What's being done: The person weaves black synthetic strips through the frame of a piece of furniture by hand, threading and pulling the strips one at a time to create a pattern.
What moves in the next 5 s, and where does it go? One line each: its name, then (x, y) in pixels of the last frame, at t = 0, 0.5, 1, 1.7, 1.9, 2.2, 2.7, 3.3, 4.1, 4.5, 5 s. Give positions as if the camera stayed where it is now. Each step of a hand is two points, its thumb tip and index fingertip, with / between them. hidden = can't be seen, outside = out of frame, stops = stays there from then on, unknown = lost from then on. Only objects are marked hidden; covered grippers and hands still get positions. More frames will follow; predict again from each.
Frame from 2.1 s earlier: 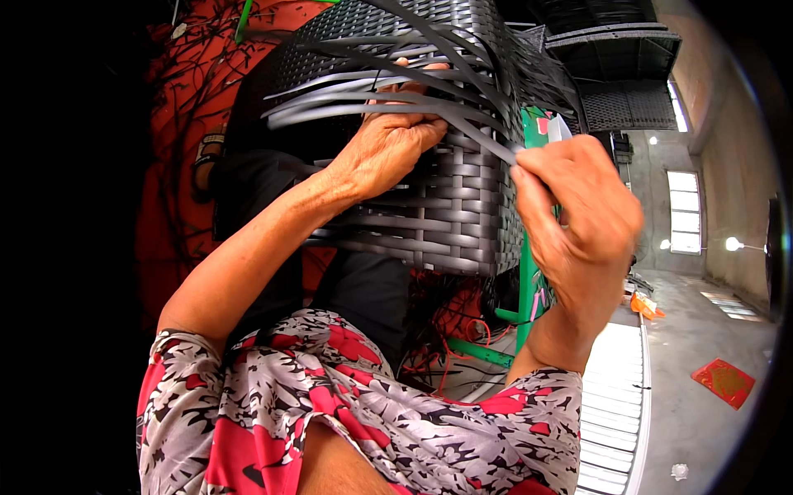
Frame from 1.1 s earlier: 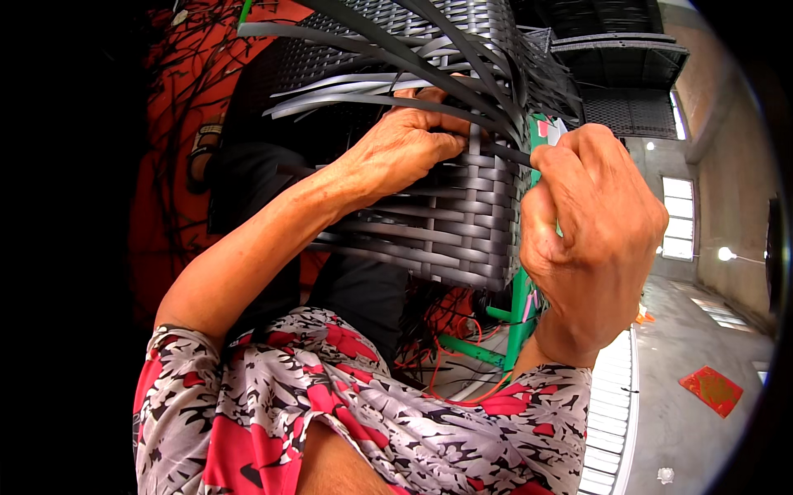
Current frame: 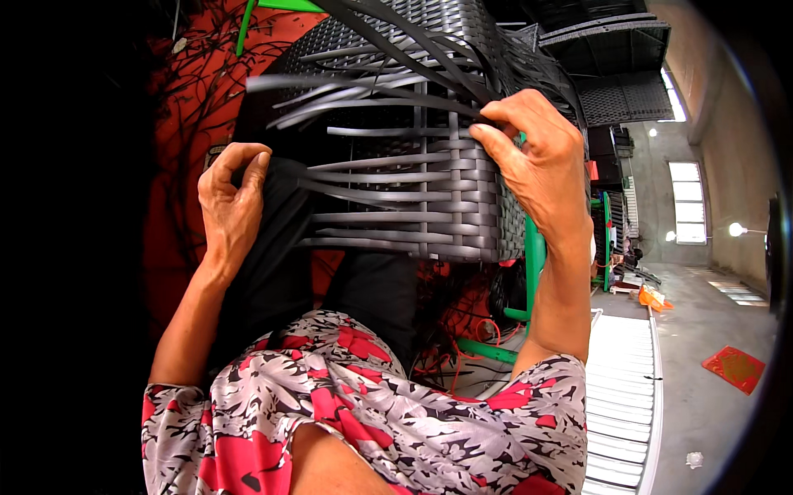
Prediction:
black synthetic rattan strip: (384, 89) (610, 85) (539, 143) (514, 129) (483, 122) (504, 125) (483, 117) (484, 116) (385, 121) (385, 121) hidden
black synthetic rattan strip: hidden hidden hidden hidden hidden hidden hidden hidden (401, 46) (400, 48) (412, 119)
left hand: (262, 157)/(266, 157) (405, 114)/(417, 112) (455, 97)/(452, 112) (461, 99)/(447, 99) (459, 100)/(441, 102) (465, 97)/(450, 102) (463, 99)/(455, 104) (456, 104)/(465, 99) (276, 152)/(273, 158) (287, 113)/(296, 115) (415, 107)/(409, 112)
right hand: (486, 127)/(492, 115) (612, 84)/(590, 60) (555, 131)/(563, 97) (561, 163)/(562, 134) (531, 169)/(531, 130) (543, 163)/(531, 130) (507, 142)/(498, 122) (507, 127)/(515, 113) (551, 119)/(551, 102) (483, 104)/(481, 86) (433, 134)/(428, 132)

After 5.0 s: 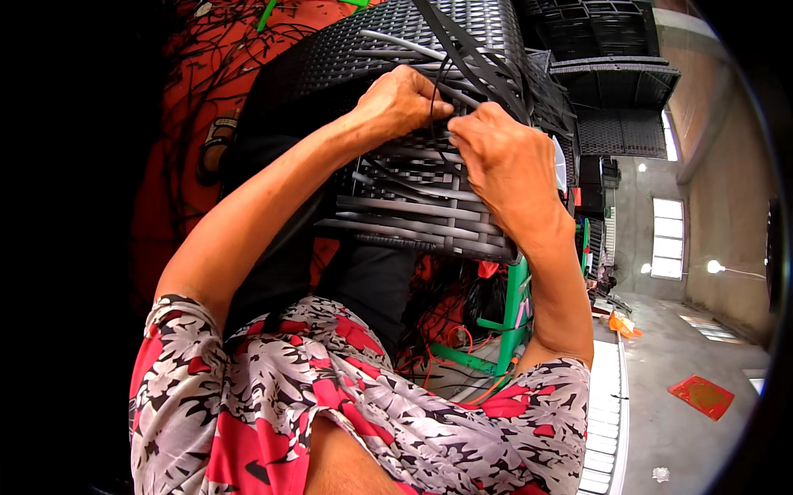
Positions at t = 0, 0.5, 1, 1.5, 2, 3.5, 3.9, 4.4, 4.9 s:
black synthetic rattan strip: (444, 121) (415, 117) (475, 107) (479, 113) (478, 128) (456, 137) hidden hidden hidden
black synthetic rattan strip: hidden hidden hidden hidden hidden (595, 92) (613, 107) (523, 125) (505, 128)
left hand: (447, 110)/(437, 114) (465, 116)/(436, 122) (457, 112)/(449, 112) (455, 115)/(450, 116) (457, 116)/(455, 118) (396, 112)/(394, 75) (462, 124)/(472, 116) (484, 101)/(478, 115) (488, 121)/(481, 114)
right hand: (469, 140)/(465, 136) (473, 139)/(483, 122) (510, 133)/(498, 94) (525, 149)/(515, 123) (517, 147)/(512, 133) (555, 100)/(559, 91) (643, 101)/(630, 72) (572, 155)/(573, 137) (539, 151)/(539, 139)

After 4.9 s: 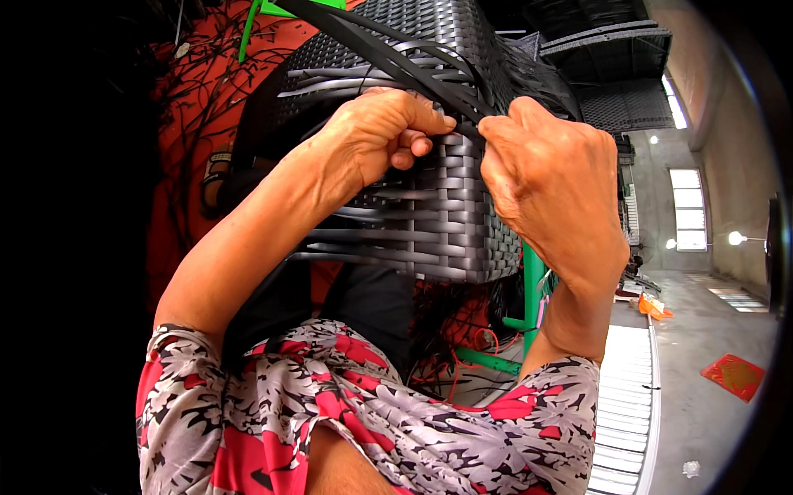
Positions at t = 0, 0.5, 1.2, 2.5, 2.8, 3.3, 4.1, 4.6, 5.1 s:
black synthetic rattan strip: (467, 129) (438, 117) (390, 149) hidden hidden hidden hidden hidden hidden
black synthetic rattan strip: hidden (374, 60) (389, 67) (486, 132) (476, 130) (471, 119) (386, 129) hidden hidden
black synthetic rattan strip: hidden hidden hidden hidden hidden hidden (384, 77) (387, 122) (382, 92)
left hand: (450, 124)/(443, 118) (414, 113)/(413, 111) (224, 126)/(227, 121) (434, 133)/(435, 123) (437, 128)/(442, 126) (443, 106)/(442, 110) (244, 119)/(250, 119) (370, 144)/(381, 144) (363, 130)/(371, 97)
right hand: (502, 147)/(498, 134) (480, 121)/(473, 108) (494, 121)/(493, 107) (527, 160)/(520, 135) (520, 158)/(507, 138) (500, 131)/(493, 105) (477, 119)/(470, 102) (420, 129)/(409, 123) (425, 118)/(420, 111)

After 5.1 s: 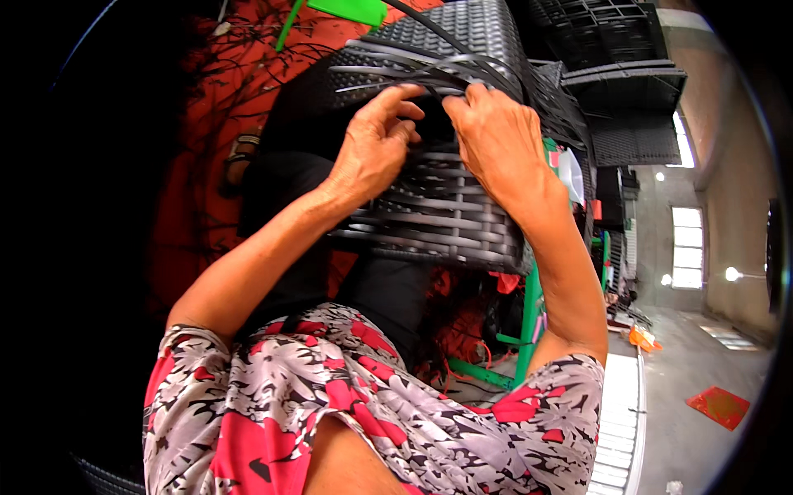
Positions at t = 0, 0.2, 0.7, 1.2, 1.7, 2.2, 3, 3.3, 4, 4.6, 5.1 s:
black synthetic rattan strip: (434, 94) (445, 110) (444, 121) (454, 113) (464, 141) (454, 135) (470, 141) (452, 152) hidden hidden hidden
black synthetic rattan strip: hidden hidden hidden hidden (473, 74) (473, 74) (473, 74) (473, 74) (582, 132) (558, 144) (515, 143)
left hand: (409, 126)/(421, 97) (428, 137)/(440, 111) (441, 138)/(433, 138) (452, 126)/(443, 140) (451, 130)/(450, 129) (454, 129)/(452, 129) (464, 130)/(457, 133) (448, 137)/(445, 133) (427, 148)/(427, 147) (468, 142)/(473, 123) (474, 149)/(477, 140)
right hand: (469, 125)/(466, 118) (473, 133)/(469, 125) (476, 137)/(468, 115) (486, 132)/(488, 97) (517, 158)/(516, 147) (496, 145)/(492, 135) (496, 147)/(496, 145) (475, 153)/(474, 136) (529, 113)/(538, 109) (574, 125)/(584, 83) (547, 170)/(536, 147)

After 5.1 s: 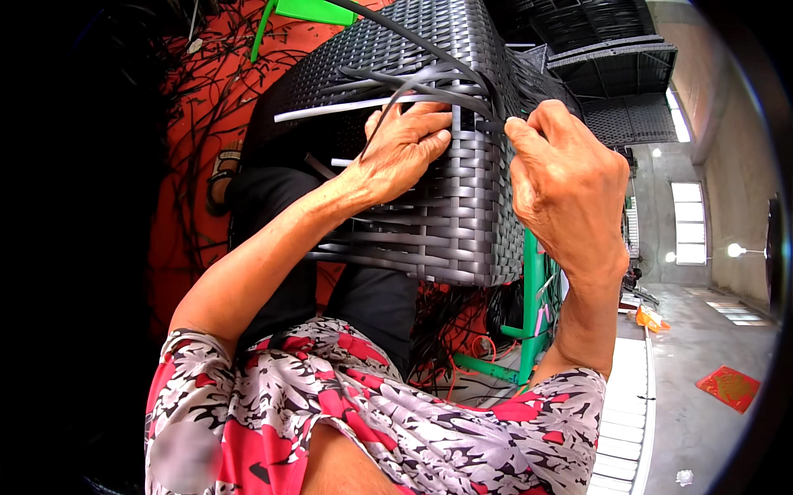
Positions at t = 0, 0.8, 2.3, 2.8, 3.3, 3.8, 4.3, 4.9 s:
black synthetic rattan strip: (489, 126) (373, 172) hidden hidden hidden hidden hidden hidden
black synthetic rattan strip: hidden (408, 96) (507, 96) (502, 118) (496, 117) (491, 106) (387, 94) hidden
left hand: (449, 136)/(453, 126) (311, 164)/(310, 171) (451, 105)/(446, 95) (463, 106)/(453, 104) (465, 104)/(461, 102) (416, 66)/(421, 68) (348, 87)/(372, 88) (406, 84)/(398, 86)
right hand: (530, 154)/(515, 128) (544, 133)/(543, 107) (557, 123)/(559, 107) (556, 143)/(542, 131) (533, 123)/(520, 116) (520, 102)/(520, 90) (410, 100)/(412, 99) (420, 125)/(423, 110)

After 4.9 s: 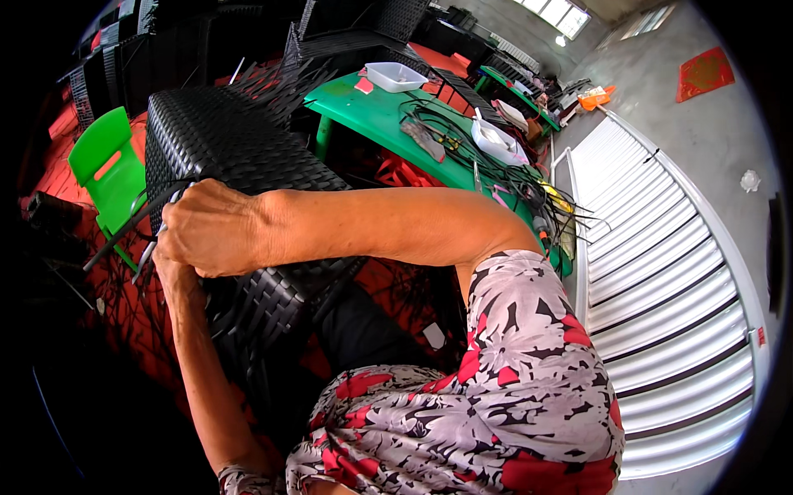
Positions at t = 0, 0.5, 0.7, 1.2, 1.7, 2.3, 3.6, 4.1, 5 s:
black woven wicker furniture piece: (235, 173) (235, 173) (235, 173) (235, 173) (235, 173) (235, 173) (278, 219) (246, 215) (240, 203)
black synthetic rattan strip: hidden hidden hidden hidden (175, 237) (175, 237) (168, 271) (149, 278) (134, 279)
left hand: (187, 221)/(190, 222) (171, 224)/(175, 212) (171, 227)/(178, 216) (197, 246)/(199, 237) (144, 347)/(149, 348) (201, 242)/(206, 226) (185, 224)/(203, 220) (180, 227)/(186, 232) (147, 227)/(158, 234)
right hand: (201, 253)/(192, 242) (168, 254)/(174, 251) (184, 247)/(183, 244) (178, 259)/(180, 255) (225, 185)/(218, 181) (200, 139)/(199, 143) (172, 190)/(166, 158) (146, 179)/(143, 163) (144, 147)/(149, 165)

